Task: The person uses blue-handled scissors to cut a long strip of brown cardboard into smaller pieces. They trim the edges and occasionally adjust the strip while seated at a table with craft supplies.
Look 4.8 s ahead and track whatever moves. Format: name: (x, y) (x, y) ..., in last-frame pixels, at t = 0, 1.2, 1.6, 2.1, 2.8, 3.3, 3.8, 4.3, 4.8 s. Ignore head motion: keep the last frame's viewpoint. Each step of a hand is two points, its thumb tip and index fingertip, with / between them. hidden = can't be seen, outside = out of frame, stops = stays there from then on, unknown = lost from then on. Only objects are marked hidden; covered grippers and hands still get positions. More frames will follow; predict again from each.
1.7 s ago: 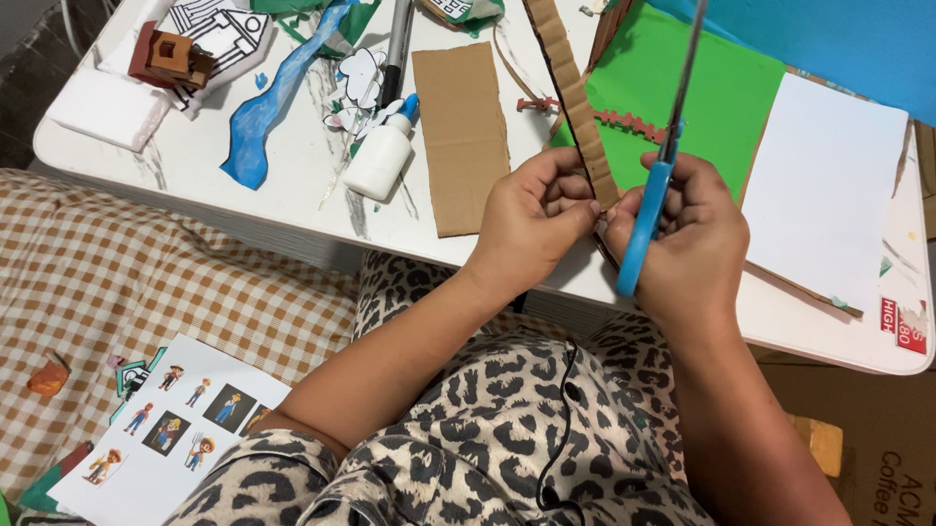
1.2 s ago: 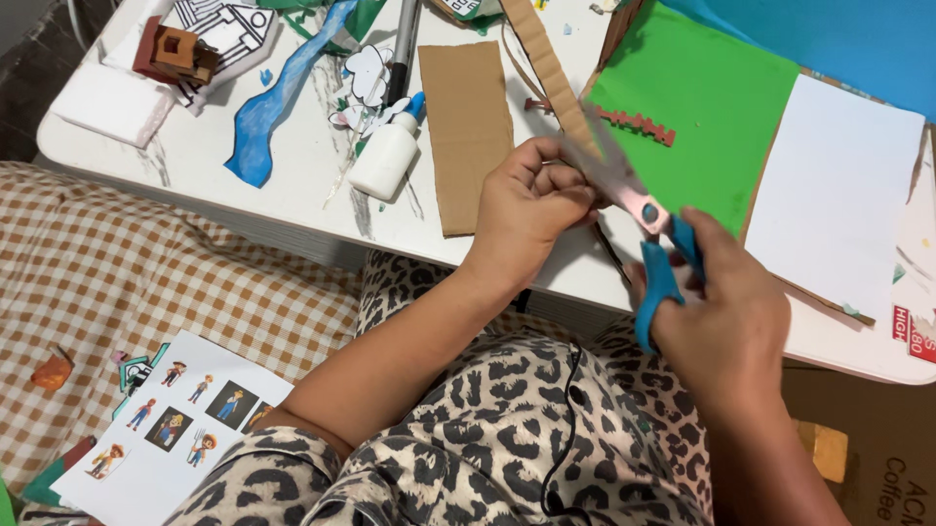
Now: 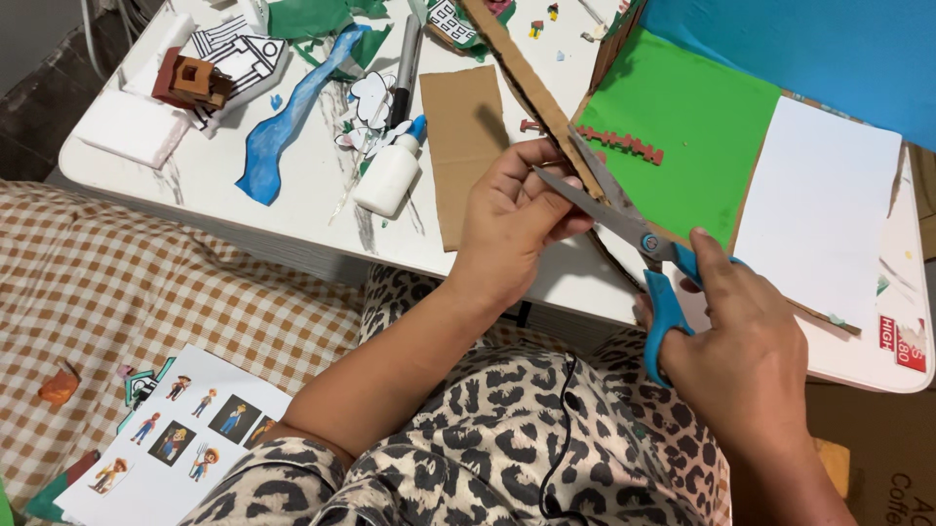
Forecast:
blue-handled scissors: (649, 243) (638, 242) (636, 240) (639, 243) (663, 180) (662, 157) (670, 154) (667, 173) (599, 186)
long corrugated cardboard strip: (528, 85) (510, 107) (512, 108) (511, 109) (495, 116) (486, 119) (477, 146) (457, 142) (447, 136)
left hand: (565, 183)/(561, 151) (571, 195)/(555, 165) (569, 193)/(562, 162) (565, 194)/(551, 164) (559, 209)/(549, 154) (576, 222)/(556, 170) (579, 217)/(553, 170) (559, 210)/(543, 185) (567, 212)/(548, 190)
right hand: (646, 307)/(699, 234) (605, 311)/(668, 222) (602, 305)/(663, 217) (596, 320)/(656, 235) (608, 239)/(639, 179) (601, 229)/(618, 181) (601, 226)/(626, 174) (595, 234)/(645, 165) (579, 236)/(623, 168)

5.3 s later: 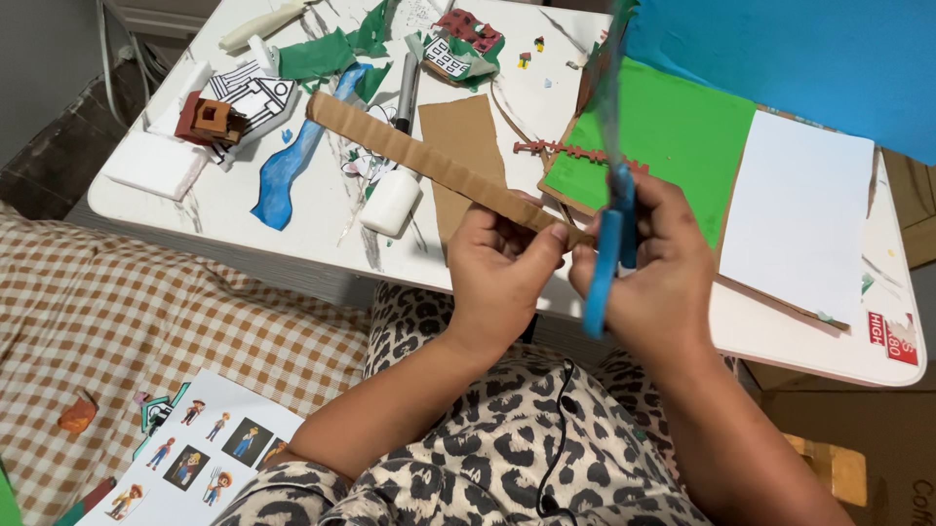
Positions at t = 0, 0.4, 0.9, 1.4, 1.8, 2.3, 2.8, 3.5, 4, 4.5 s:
blue-handled scissors: (616, 190) (654, 175) (717, 192) (720, 190) (719, 202) (714, 235) (703, 227) (688, 248) (698, 249) (721, 253)
long corrugated cardboard strip: (445, 171) (462, 172) (484, 186) (545, 200) (553, 201) (631, 229) (631, 234) (641, 229) (641, 224) (639, 215)
left hand: (557, 230)/(540, 208) (550, 221)/(540, 206) (557, 232)/(546, 208) (559, 235)/(575, 211) (571, 244)/(588, 201) (578, 278)/(583, 268) (583, 283)/(587, 273) (578, 279)/(584, 277) stops
right hand: (576, 247)/(617, 177) (590, 254)/(616, 196) (618, 262)/(655, 194) (616, 272)/(651, 206) (616, 281)/(652, 212) (606, 289)/(656, 229) (604, 289)/(651, 223) (602, 297)/(645, 225) (604, 298)/(646, 228) (614, 305)/(661, 246)

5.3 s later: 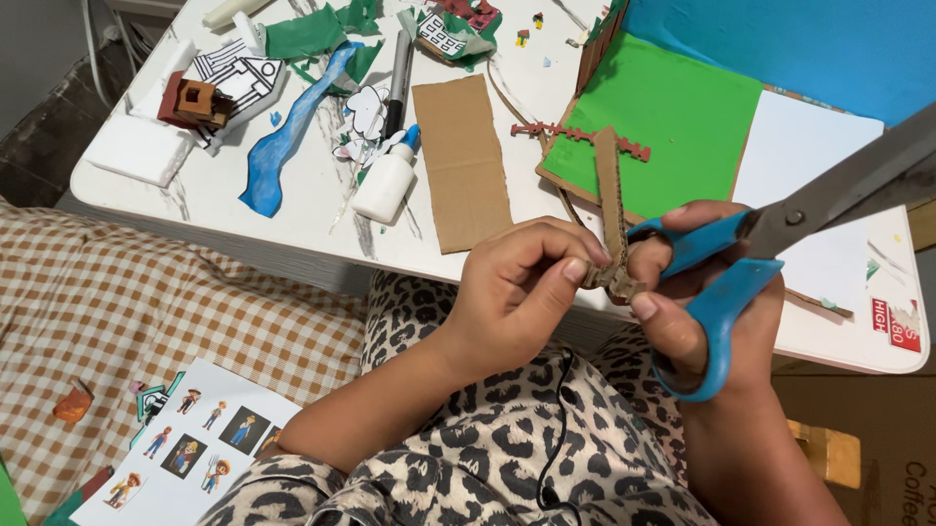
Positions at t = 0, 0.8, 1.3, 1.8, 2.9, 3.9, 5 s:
blue-handled scissors: (772, 228) (799, 195) (776, 264) (804, 333) (815, 262) (830, 230) (908, 278)
long corrugated cardboard strip: (611, 207) (599, 237) (594, 217) (585, 155) (653, 147) (652, 221) (822, 199)
thin brown cardboard liner strip: hidden (603, 280) (606, 260) (615, 291) (600, 273) (556, 220) (398, 122)
left hand: (578, 266)/(588, 270) (568, 262)/(588, 272) (576, 271)/(579, 267) (606, 342)/(594, 282) (597, 280)/(590, 263) (511, 219)/(515, 216) (309, 155)/(317, 154)
right hand: (637, 301)/(681, 230) (702, 310)/(688, 235) (625, 326)/(700, 226) (636, 285)/(724, 269) (645, 273)/(717, 241) (737, 228)/(802, 192) (914, 227)/(925, 225)

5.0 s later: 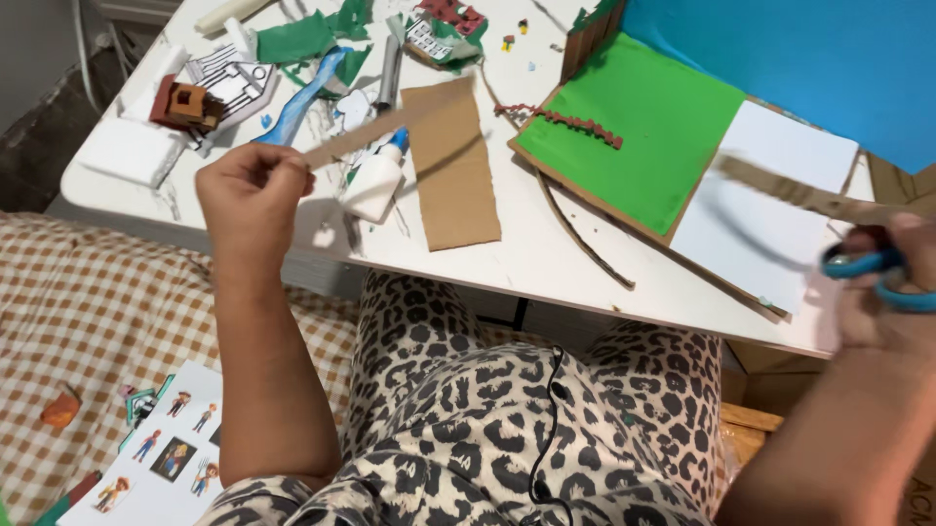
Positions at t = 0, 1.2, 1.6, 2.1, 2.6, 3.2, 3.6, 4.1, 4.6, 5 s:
blue-handled scissors: (889, 272) (750, 235) (730, 191) (726, 129) (784, 144) (832, 178) (825, 211) (817, 223) (813, 231) (811, 232)
long corrugated cardboard strip: (804, 196) (556, 183) (534, 166) (619, 150) (685, 149) (684, 213) (724, 238) (731, 212) (733, 198) (738, 200)
left hand: (295, 159)/(303, 159) (569, 217)/(579, 208) (555, 205)/(558, 202) (558, 220)/(581, 201) (555, 234)/(570, 214) (569, 258)/(560, 243) (580, 281)/(560, 253) (563, 268)/(577, 243) (556, 243)/(564, 235) (549, 228)/(556, 204)
right hand: (894, 221)/(905, 220) (617, 242)/(674, 210) (630, 240)/(648, 192) (617, 197)/(661, 141) (664, 152)/(731, 131) (740, 204)/(766, 168) (760, 244)/(785, 191) (750, 219)/(777, 182) (729, 204)/(769, 193) (721, 197)/(786, 173)

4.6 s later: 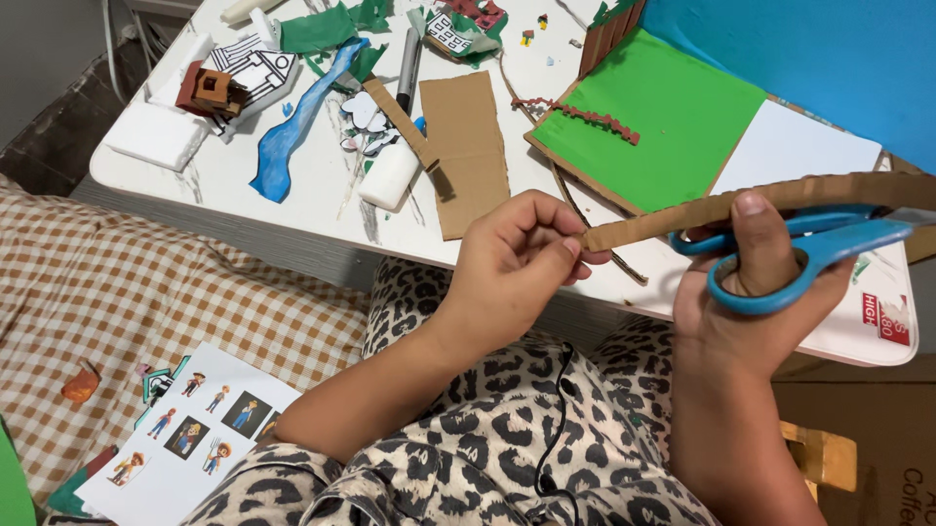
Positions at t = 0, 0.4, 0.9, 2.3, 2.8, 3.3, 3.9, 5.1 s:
blue-handled scissors: (834, 237) (832, 238) (820, 170) (544, 238) (548, 243) (558, 248) (565, 265) (570, 270)
long corrugated cardboard strip: (753, 202) (758, 204) (743, 163) (365, 251) (364, 254) (351, 252) (480, 113) (547, 116)
left hand: (572, 241)/(581, 233) (566, 225)/(574, 203) (620, 266)/(638, 250) (512, 196)/(491, 202) (510, 196)/(491, 205) (512, 197)/(490, 200) (520, 180)/(511, 164) (543, 211)/(546, 177)
right hand: (749, 208)/(789, 198) (741, 200)/(808, 179) (713, 180)/(771, 150) (524, 377)/(520, 294) (521, 364)/(521, 283) (506, 342)/(529, 297) (542, 381)/(532, 284) (546, 415)/(540, 256)

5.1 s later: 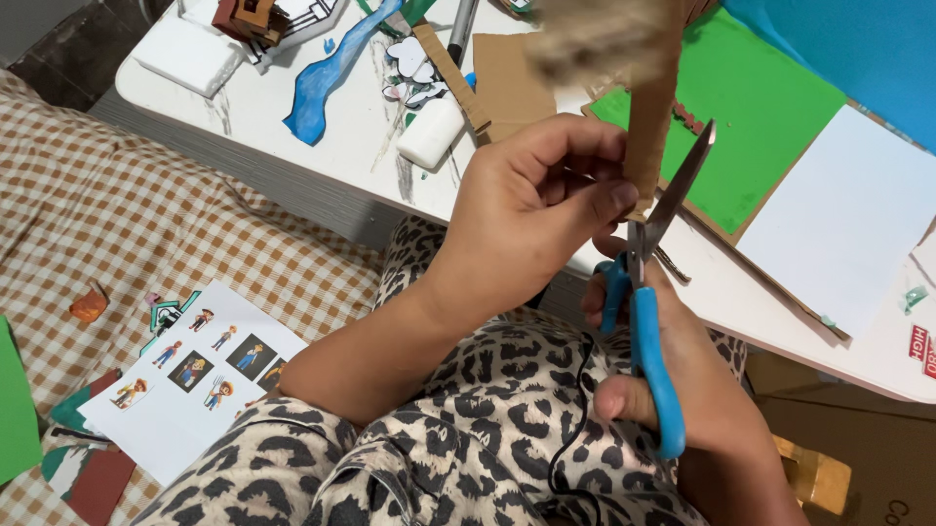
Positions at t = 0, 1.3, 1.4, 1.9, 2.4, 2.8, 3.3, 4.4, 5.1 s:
blue-handled scissors: (639, 260) (613, 251) (612, 250) (612, 248) (608, 238) (827, 205) (786, 185) (726, 144) (743, 154)
long corrugated cardboard strip: (654, 88) (700, 76) (695, 72) (660, 66) (646, 35) (634, 81) (593, 92) (504, 90) (531, 84)
left hand: (627, 192)/(634, 156) (615, 189)/(602, 173) (615, 190)/(602, 175) (611, 186)/(595, 170) (598, 176)/(581, 155) (608, 199)/(595, 176) (616, 210)/(620, 196) (581, 180)/(579, 184) (599, 184)/(596, 191)
right hand: (606, 409)/(596, 242) (595, 387)/(570, 296) (591, 389)/(568, 292) (576, 372)/(573, 286) (577, 375)/(576, 253) (668, 242)/(725, 204) (640, 232)/(704, 184) (610, 215)/(656, 164) (624, 223)/(666, 171)

